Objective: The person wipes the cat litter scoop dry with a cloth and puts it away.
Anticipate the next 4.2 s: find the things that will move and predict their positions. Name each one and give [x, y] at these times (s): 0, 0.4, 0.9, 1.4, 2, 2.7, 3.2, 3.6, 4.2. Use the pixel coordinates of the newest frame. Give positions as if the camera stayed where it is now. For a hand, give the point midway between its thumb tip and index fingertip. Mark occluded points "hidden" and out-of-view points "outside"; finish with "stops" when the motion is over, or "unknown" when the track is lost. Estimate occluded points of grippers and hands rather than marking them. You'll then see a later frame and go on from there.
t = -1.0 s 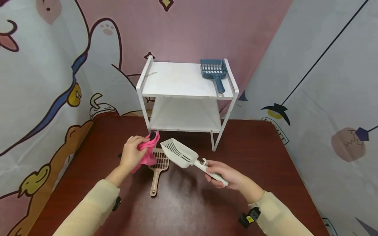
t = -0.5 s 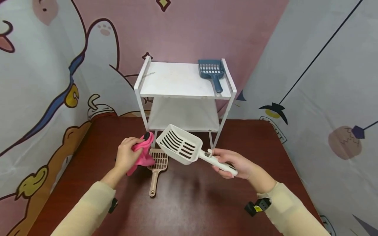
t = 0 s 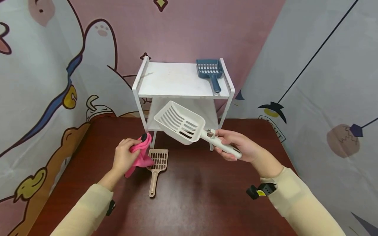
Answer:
white litter scoop: [191, 129] [190, 112] [188, 96] [188, 88] [185, 86] [185, 81] [185, 79] [184, 76] [183, 73]
right hand: [221, 143] [221, 127] [212, 110] [203, 98] [199, 99] [191, 98] [190, 98] [188, 93] [199, 100]

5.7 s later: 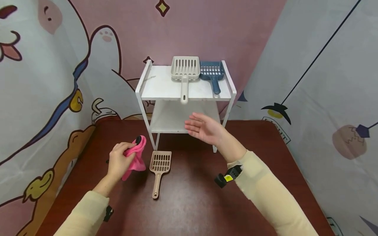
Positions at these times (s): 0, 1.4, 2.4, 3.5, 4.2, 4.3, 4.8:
peach litter scoop: [159, 170] [159, 170] [164, 165] [170, 164] stops
pink cloth: [135, 157] [134, 161] [133, 161] [140, 159] [158, 164] [162, 167] [162, 169]
left hand: [139, 149] [138, 153] [137, 153] [144, 151] [166, 161] [169, 165] [169, 169]
right hand: [195, 115] [166, 178] [169, 173] [184, 167] [188, 165] stops

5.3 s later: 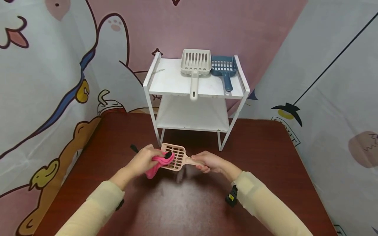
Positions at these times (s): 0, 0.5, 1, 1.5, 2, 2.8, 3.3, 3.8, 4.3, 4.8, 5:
peach litter scoop: [179, 159] [178, 160] [179, 160] [179, 161] [178, 162] [185, 155] [183, 157] [184, 157] [187, 151] [188, 155] [186, 154]
pink cloth: [158, 163] [168, 158] [165, 158] [155, 147] [169, 157] [147, 147] [172, 152] [167, 153] [149, 153] [162, 154] [171, 157]
left hand: [165, 160] [177, 157] [172, 154] [164, 145] [176, 157] [153, 143] [178, 151] [174, 151] [157, 147] [169, 150] [177, 155]
right hand: [196, 161] [193, 162] [194, 163] [197, 163] [194, 164] [201, 159] [196, 160] [199, 160] [204, 157] [202, 161] [201, 161]

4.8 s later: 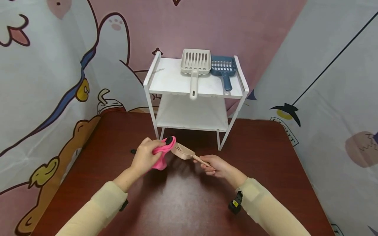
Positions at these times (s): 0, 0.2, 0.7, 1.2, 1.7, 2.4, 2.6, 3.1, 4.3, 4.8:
peach litter scoop: [188, 154] [185, 153] [187, 155] [185, 157] [182, 158] [181, 157] [180, 155] [181, 151] [169, 118] [170, 94]
pink cloth: [162, 153] [170, 156] [160, 152] [160, 151] [176, 157] [166, 152] [156, 147] [142, 150] [139, 154] [140, 154]
left hand: [169, 148] [176, 154] [166, 149] [166, 148] [182, 156] [172, 148] [160, 144] [147, 143] [144, 144] [145, 145]
right hand: [201, 160] [200, 160] [200, 165] [200, 165] [193, 167] [195, 165] [196, 165] [200, 160] [195, 133] [190, 107]

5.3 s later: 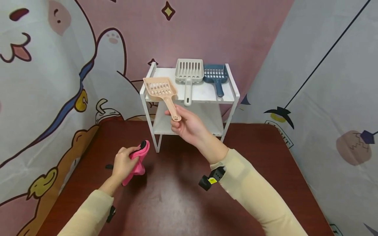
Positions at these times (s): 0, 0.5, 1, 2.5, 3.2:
peach litter scoop: [164, 95] [163, 87] [163, 83] [162, 76] [162, 75]
right hand: [176, 105] [171, 97] [167, 94] [166, 95] [173, 92]

